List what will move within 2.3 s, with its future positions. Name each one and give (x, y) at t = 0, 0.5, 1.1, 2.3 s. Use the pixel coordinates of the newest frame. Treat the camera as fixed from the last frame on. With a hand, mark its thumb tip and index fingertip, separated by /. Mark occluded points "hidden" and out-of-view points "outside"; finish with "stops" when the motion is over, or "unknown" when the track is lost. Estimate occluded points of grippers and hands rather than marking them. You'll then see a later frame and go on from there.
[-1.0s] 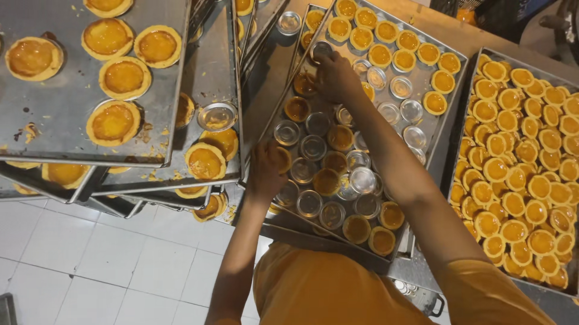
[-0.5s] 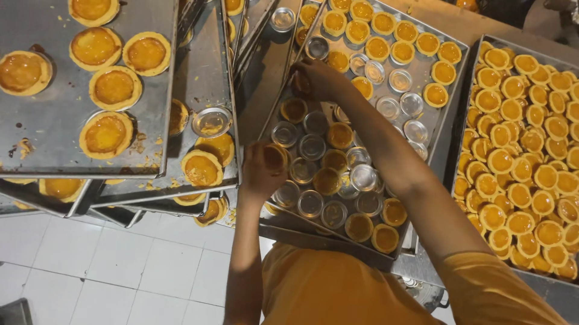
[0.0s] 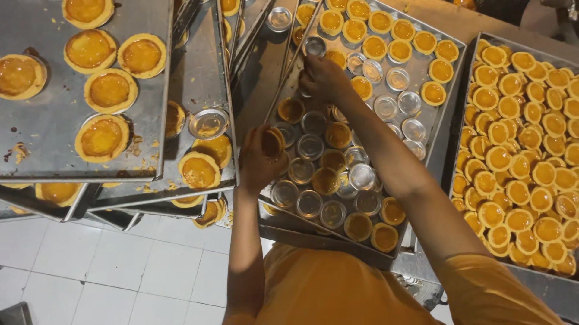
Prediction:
small egg tart: (271, 143) (292, 116) (297, 110) (402, 157)
small egg tart: (317, 91) (334, 98) (405, 205) (576, 182)
small egg tart: (290, 110) hidden hidden (409, 149)
left hand: (283, 153)/(271, 126) (295, 136)/(297, 102) (297, 125)/(295, 101) (406, 145)/(405, 139)
right hand: (303, 78)/(306, 67) (324, 105)/(332, 84) (414, 196)/(406, 183) outside

